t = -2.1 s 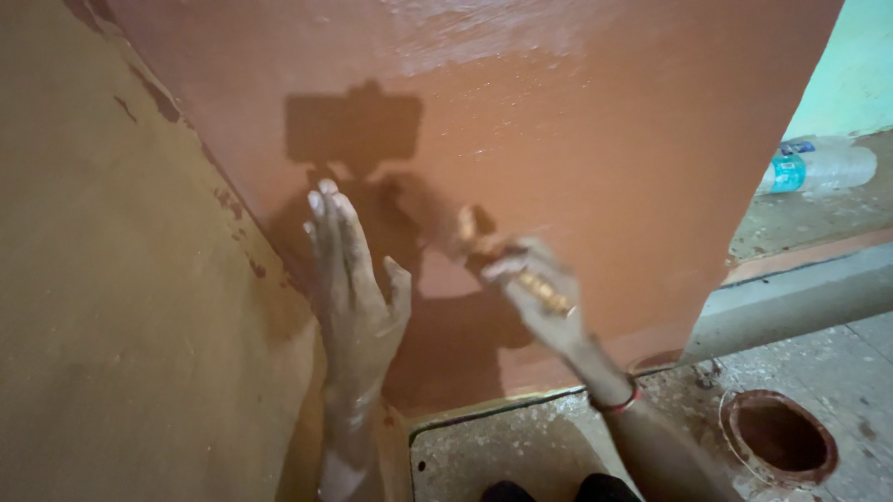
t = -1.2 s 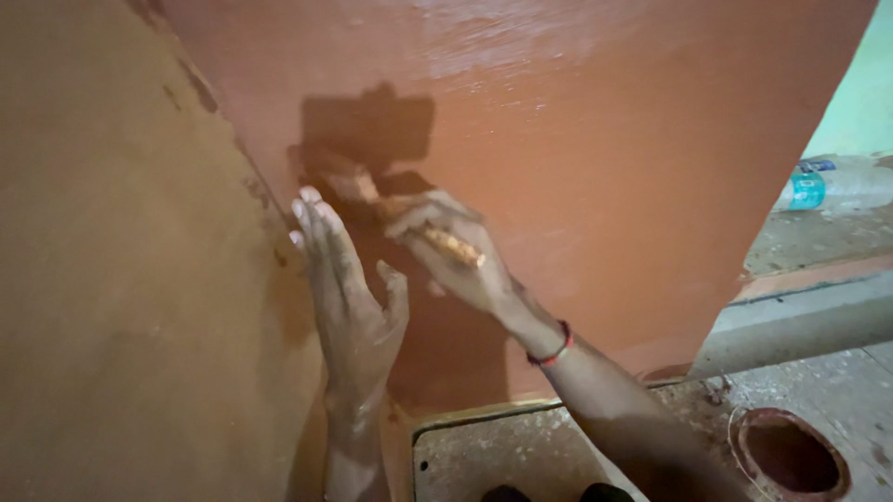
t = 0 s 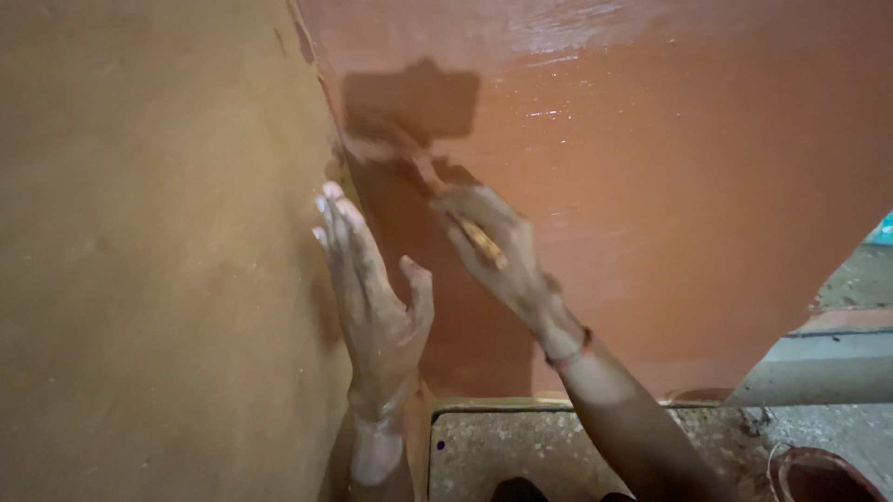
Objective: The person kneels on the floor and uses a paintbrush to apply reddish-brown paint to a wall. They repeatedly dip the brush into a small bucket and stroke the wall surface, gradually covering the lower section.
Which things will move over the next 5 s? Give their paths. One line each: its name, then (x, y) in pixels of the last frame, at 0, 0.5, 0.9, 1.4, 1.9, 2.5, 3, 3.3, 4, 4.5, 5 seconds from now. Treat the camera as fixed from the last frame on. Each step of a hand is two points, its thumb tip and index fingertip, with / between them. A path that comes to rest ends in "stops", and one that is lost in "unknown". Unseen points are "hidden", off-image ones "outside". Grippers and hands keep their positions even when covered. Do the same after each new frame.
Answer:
wooden-handled paintbrush: (438, 188) (486, 187) (413, 245) (514, 173) (681, 142) (724, 242) (511, 314) (596, 288) (490, 354) (747, 309) (540, 320)
left hand: (400, 259)/(344, 203) (402, 265)/(340, 206) (409, 267)/(350, 204) (409, 268)/(347, 204) (423, 279)/(366, 211) (446, 280)/(410, 214) (453, 284)/(424, 218) (451, 284)/(421, 219) (464, 286)/(436, 220) (464, 295)/(437, 227) (467, 293)/(437, 225)
right hand: (444, 220)/(435, 199) (481, 217)/(477, 197) (432, 284)/(426, 263) (534, 199)/(519, 188) (667, 186)/(668, 172) (721, 279)/(721, 273) (534, 359)/(530, 346) (609, 335)/(604, 328) (521, 373)/(507, 350) (717, 341)/(717, 333) (559, 361)/(553, 350)

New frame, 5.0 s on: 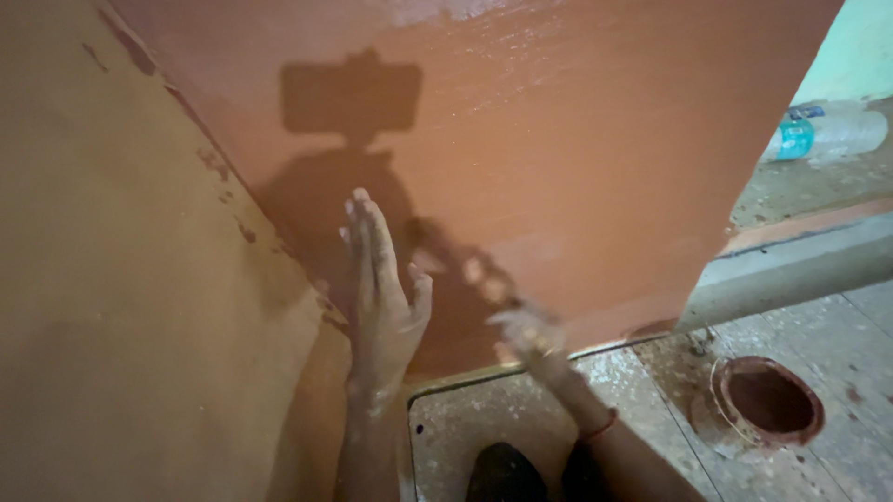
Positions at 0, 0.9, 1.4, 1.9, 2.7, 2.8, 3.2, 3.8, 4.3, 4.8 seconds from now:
wooden-handled paintbrush: (488, 283) (501, 321) (849, 375) (842, 413) outside outside (878, 451) (454, 363) (374, 387) (435, 387)
left hand: (410, 268)/(366, 204) (431, 266)/(408, 204) (588, 315)/(587, 255) (771, 432)/(793, 375) (754, 434)/(768, 373) (737, 431)/(745, 367) (574, 395)/(545, 343) (434, 416)/(441, 377) (389, 424)/(416, 387) (428, 436)/(442, 434)
right hand: (512, 318)/(505, 308) (512, 342)/(506, 337) (880, 394)/(866, 391) (850, 419)/(849, 411) outside outside outside (500, 408)/(489, 394) (414, 453)/(405, 430) (468, 445)/(470, 427)

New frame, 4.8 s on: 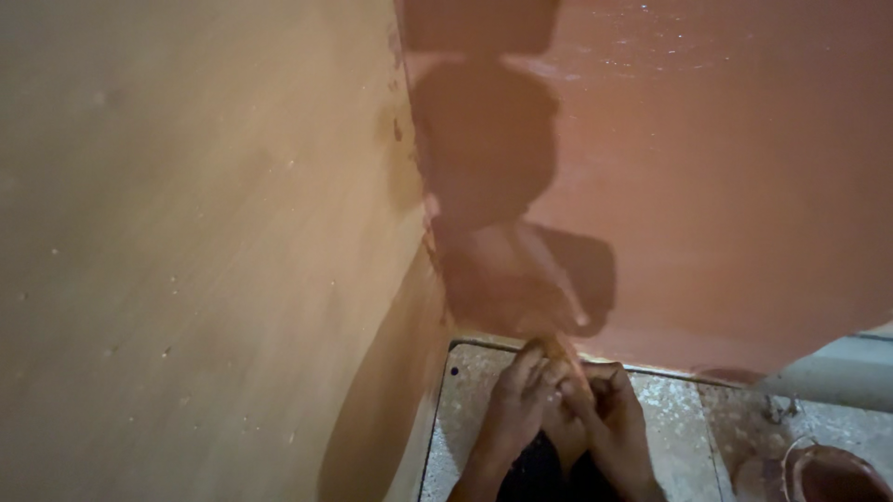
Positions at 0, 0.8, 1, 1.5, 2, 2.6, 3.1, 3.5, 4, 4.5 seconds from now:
wooden-handled paintbrush: (555, 329) (530, 264) (514, 247) (512, 248) (549, 263) (524, 298) (687, 293) (520, 272) (785, 270) (513, 237)
left hand: (559, 364)/(566, 369) (469, 227)/(449, 165) (470, 227)/(447, 163) (472, 217)/(453, 152) (475, 215)/(458, 147) (474, 208)/(452, 143) (481, 209)/(460, 141) (499, 217)/(476, 137) (490, 213)/(459, 131) (479, 220)/(442, 139)
right hand: (571, 391)/(575, 378) (560, 322)/(572, 305) (551, 298)/(552, 278) (537, 289)/(544, 276) (563, 318)/(577, 299) (549, 349)/(557, 328) (674, 350)/(702, 335) (545, 333)/(552, 319) (765, 326)/(810, 305) (554, 294)/(564, 255)

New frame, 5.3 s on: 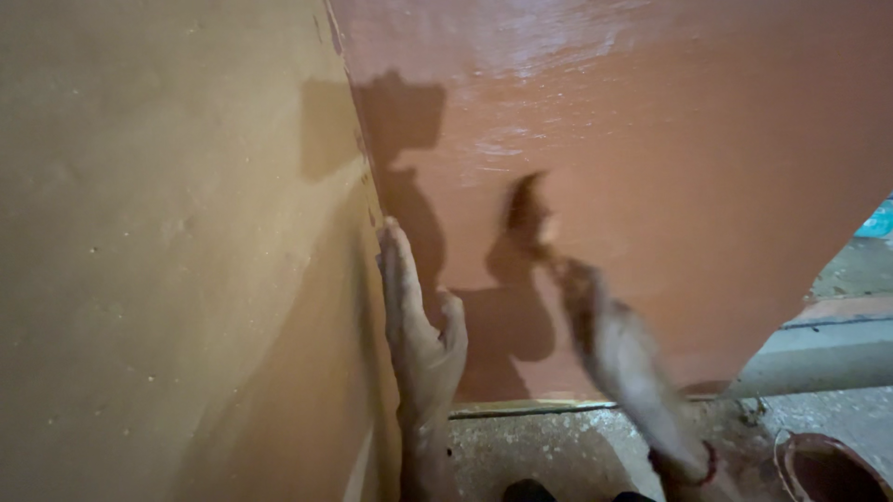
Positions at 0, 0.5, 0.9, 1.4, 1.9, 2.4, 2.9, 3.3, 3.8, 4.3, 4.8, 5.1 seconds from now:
wooden-handled paintbrush: (546, 250) (591, 214) (645, 211) (560, 176) (699, 178) (650, 236) (608, 280) (646, 297) (616, 320) (666, 344) (550, 358) (598, 342)
left hand: (443, 298)/(393, 232) (432, 302)/(384, 239) (440, 297)/(392, 236) (433, 295)/(387, 232) (446, 304)/(405, 238) (452, 311)/(416, 248) (465, 317)/(428, 252) (459, 318)/(426, 254) (469, 320)/(443, 259) (469, 319)/(443, 257) (478, 327)/(449, 261) (474, 327)/(447, 261)
right hand: (583, 300)/(594, 270) (626, 263)/(642, 228) (642, 265)/(673, 235) (597, 220)/(610, 194) (702, 245)/(725, 215) (685, 278)/(701, 264) (640, 335)/(656, 319) (670, 352)/(680, 327) (643, 378)/(636, 390) (679, 395)/(699, 379) (570, 409)/(563, 410) (624, 392)/(628, 373)

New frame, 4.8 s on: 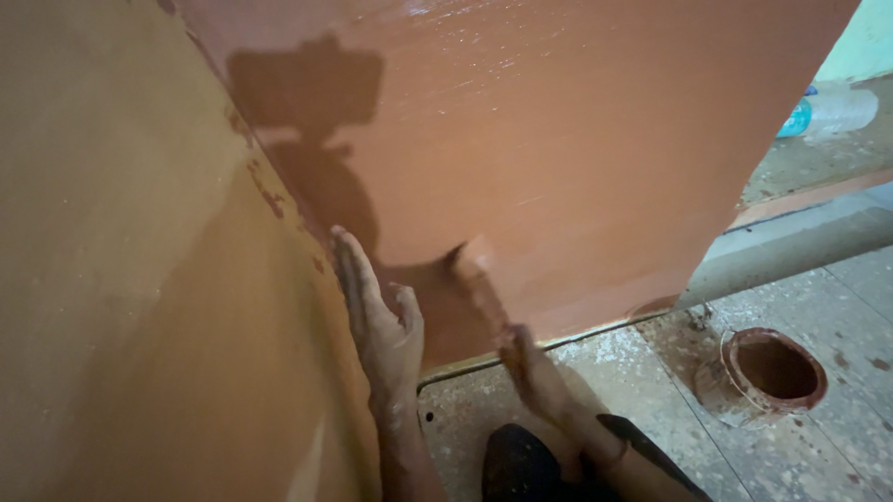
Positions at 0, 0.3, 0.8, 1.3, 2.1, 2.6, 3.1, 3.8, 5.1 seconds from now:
wooden-handled paintbrush: (487, 297) (528, 271) (560, 245) (662, 262) (867, 396) (823, 390) (877, 411) (685, 366) (414, 351)
left hand: (396, 291)/(342, 232) (391, 292)/(339, 233) (402, 295)/(349, 234) (453, 300)/(416, 236) (754, 397)/(776, 347) (711, 404)/(721, 352) (498, 478)/(483, 444) (438, 416)/(420, 392) (313, 339)/(255, 282)
right hand: (513, 340)/(510, 341) (558, 310)/(559, 292) (576, 305)/(582, 291) (685, 306)/(697, 290) (880, 415)/(892, 417) (828, 394)/(827, 400) outside (700, 404)/(696, 406) (439, 377)/(442, 354)

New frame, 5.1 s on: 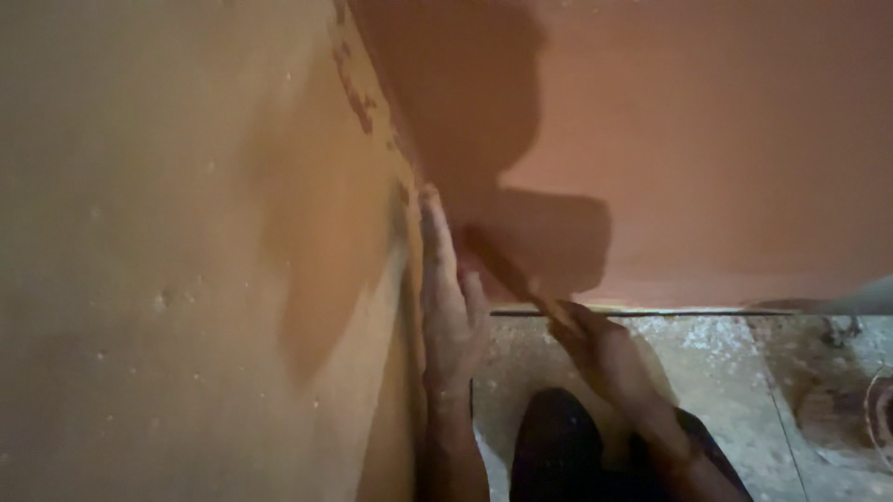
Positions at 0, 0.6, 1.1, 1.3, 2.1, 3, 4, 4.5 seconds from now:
wooden-handled paintbrush: (534, 291) (515, 268) (507, 274) (555, 265) (515, 293) (518, 308) (563, 257) (580, 270)
left hand: (463, 268)/(423, 193) (456, 277)/(413, 203) (449, 275)/(411, 208) (451, 277)/(411, 207) (455, 275)/(415, 205) (455, 283)/(419, 215) (452, 294)/(415, 222) (463, 292)/(429, 221)
right hand: (556, 327)/(562, 304) (540, 304)/(546, 281) (538, 316)/(546, 299) (561, 311)/(571, 291) (543, 328)/(547, 306) (543, 353)/(550, 309) (577, 323)/(582, 286) (565, 325)/(580, 305)

